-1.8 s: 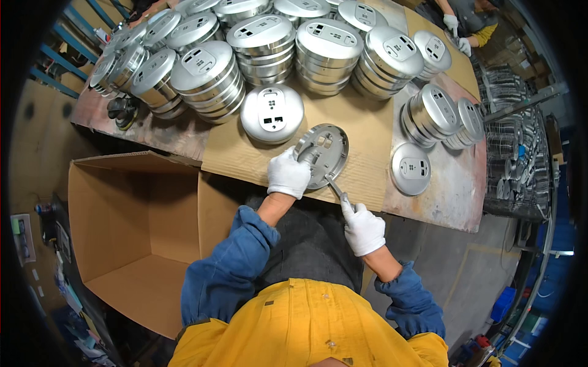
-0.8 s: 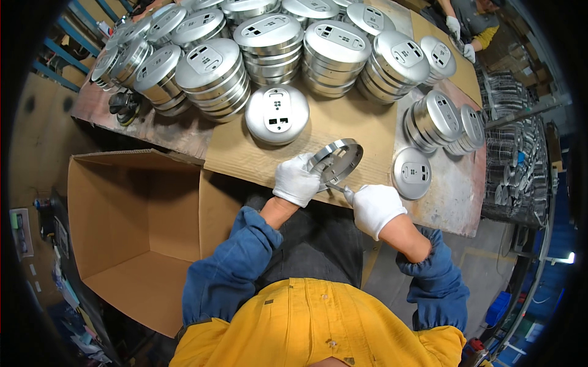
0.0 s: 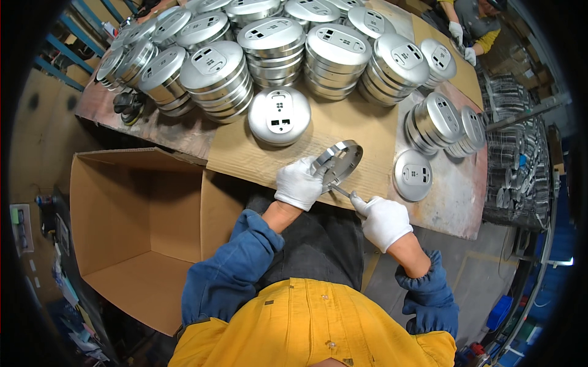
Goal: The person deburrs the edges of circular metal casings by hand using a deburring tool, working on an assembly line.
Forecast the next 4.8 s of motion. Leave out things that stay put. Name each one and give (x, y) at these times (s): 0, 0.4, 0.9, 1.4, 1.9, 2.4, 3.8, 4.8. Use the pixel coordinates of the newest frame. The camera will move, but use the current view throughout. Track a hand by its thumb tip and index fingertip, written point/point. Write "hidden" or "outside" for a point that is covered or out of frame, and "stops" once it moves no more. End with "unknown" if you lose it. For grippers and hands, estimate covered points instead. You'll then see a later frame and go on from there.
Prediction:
metal deburring tool: (351, 196) (343, 201) (382, 174) (379, 188) (349, 199) (349, 195) (346, 195) (376, 158)
right hand: (367, 215)/(355, 198) (358, 219)/(347, 199) (359, 185)/(379, 165) (374, 197)/(383, 170) (363, 216)/(355, 202) (360, 209)/(355, 201) (359, 210)/(354, 203) (363, 175)/(377, 153)

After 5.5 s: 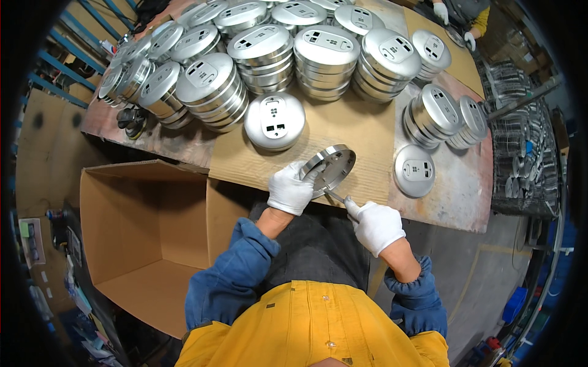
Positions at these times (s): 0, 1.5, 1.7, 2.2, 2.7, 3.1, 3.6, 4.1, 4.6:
round silver metal casing: (327, 171) (275, 115) stops
round silver metal casing: (414, 171) (414, 171) (414, 171) (408, 168) (411, 166) (368, 162) (318, 159) (328, 168) (331, 170)
metal deburring tool: (345, 203) (358, 203) (378, 203) (434, 176) (447, 174) (368, 188) (365, 190) (346, 204) (343, 202)
left hand: (317, 169)/(310, 162) (299, 147)/(289, 116) (298, 141)/(289, 118) (399, 164)/(382, 147) (404, 156)/(390, 155) (355, 148)/(360, 160) (309, 158)/(302, 153) (317, 169)/(307, 164) (313, 181)/(311, 170)
right hand: (356, 218)/(350, 202) (352, 218)/(362, 201) (368, 209)/(385, 195) (427, 174)/(426, 180) (428, 171)/(430, 176) (370, 192)/(372, 187) (366, 209)/(371, 188) (350, 217)/(351, 205) (347, 212)/(349, 204)

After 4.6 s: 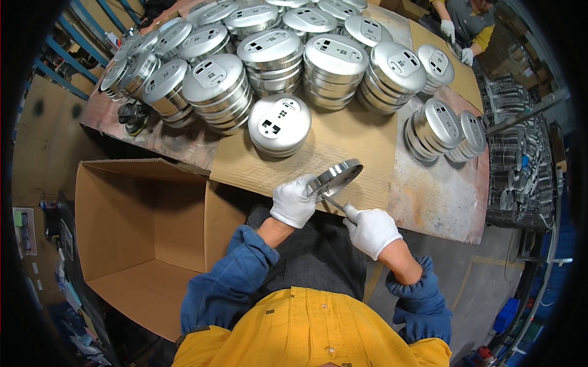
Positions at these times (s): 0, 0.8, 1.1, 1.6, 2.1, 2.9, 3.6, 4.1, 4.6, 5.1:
round silver metal casing: (334, 179) (323, 172) (326, 177) (332, 180) (328, 177) (335, 187) (338, 176) stops
metal deburring tool: (345, 211) (335, 211) (344, 215) (341, 209) (333, 213) (376, 170) (350, 211) stops
left hand: (315, 189)/(315, 178) (313, 175)/(303, 173) (316, 178)/(305, 175) (319, 186)/(312, 180) (315, 181)/(307, 176) (323, 177)/(317, 170) (334, 172)/(319, 167) (333, 180)/(324, 173) (332, 176)/(321, 170) (331, 178)/(322, 168)
right hand: (348, 221)/(350, 213) (341, 231)/(339, 210) (352, 228)/(347, 212) (350, 222)/(345, 212) (344, 238)/(337, 214) (362, 185)/(376, 162) (354, 225)/(354, 211) (354, 219)/(354, 213) (357, 227)/(352, 207) (357, 220)/(354, 210)

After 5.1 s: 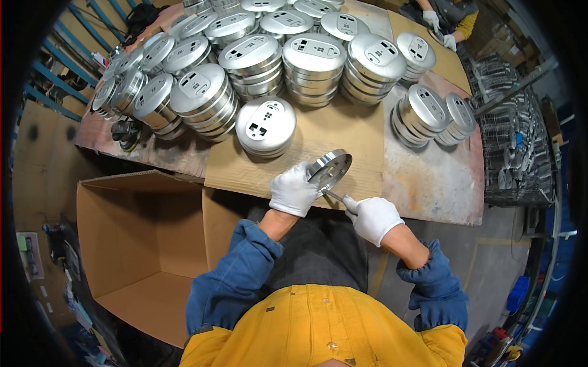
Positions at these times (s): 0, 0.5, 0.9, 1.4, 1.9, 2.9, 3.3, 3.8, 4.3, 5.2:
round silver metal casing: (328, 172) (323, 171) (316, 170) (325, 173) (327, 174) (326, 183) (319, 173) (334, 169) stops
metal deburring tool: (343, 200) (338, 199) (337, 203) (338, 203) (337, 200) (368, 164) (371, 177) (351, 199) (348, 195) (350, 201)
left hand: (322, 173)/(312, 165) (317, 170)/(306, 164) (308, 162)/(298, 162) (317, 174)/(306, 169) (321, 175)/(308, 171) (319, 174)/(308, 165) (316, 161)/(302, 163) (328, 164)/(320, 158) (333, 166)/(322, 159) (327, 167)/(319, 161)
right hand: (352, 212)/(348, 203) (352, 212)/(347, 203) (345, 221)/(339, 201) (348, 214)/(345, 205) (350, 213)/(345, 208) (355, 177)/(364, 153) (375, 190)/(379, 170) (359, 210)/(359, 204) (359, 205)/(359, 203) (358, 212)/(355, 202)

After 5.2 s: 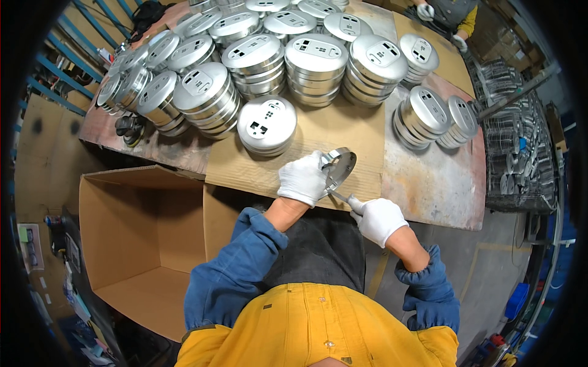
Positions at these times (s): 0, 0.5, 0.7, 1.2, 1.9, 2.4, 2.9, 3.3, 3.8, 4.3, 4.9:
round silver metal casing: (334, 171) (337, 172) (334, 170) (339, 170) (337, 171) (319, 168) (307, 174) (306, 178) (312, 168) (325, 170) (312, 169)
metal deburring tool: (348, 201) (345, 198) (342, 197) (346, 196) (342, 193) (339, 200) (338, 204) (345, 200) (338, 202) (336, 194) (333, 200)
left hand: (326, 166)/(318, 161) (327, 166)/(322, 162) (327, 167)/(318, 161) (327, 165)/(324, 163) (329, 168)/(319, 162) (317, 161)/(298, 154) (302, 175)/(288, 159) (295, 163)/(290, 162) (301, 166)/(296, 159) (311, 174)/(309, 163) (299, 170)/(294, 159)
right hand: (356, 212)/(353, 202) (356, 208)/(353, 202) (355, 211)/(351, 203) (358, 204)/(356, 202) (359, 206)/(357, 204) (352, 220)/(342, 199) (342, 221)/(343, 197) (347, 218)/(347, 198) (345, 214)/(344, 202) (346, 205)/(345, 200) (346, 220)/(338, 198)

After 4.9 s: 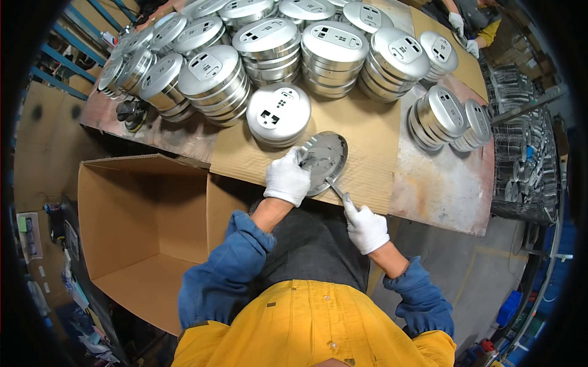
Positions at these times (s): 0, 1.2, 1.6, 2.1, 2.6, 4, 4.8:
metal deburring tool: (341, 195) (336, 198) (367, 184) (378, 152) (346, 198) (340, 197) (337, 194)
left hand: (307, 163)/(302, 151) (305, 163)/(299, 150) (317, 167)/(309, 158) (323, 165)/(314, 157) (317, 166)/(311, 160) (311, 164)/(306, 159) (318, 170)/(312, 167)
right hand: (353, 217)/(346, 194) (350, 222)/(340, 198) (350, 195)/(369, 174) (366, 166)/(380, 145) (353, 214)/(352, 202) (347, 214)/(344, 193) (351, 209)/(345, 199)

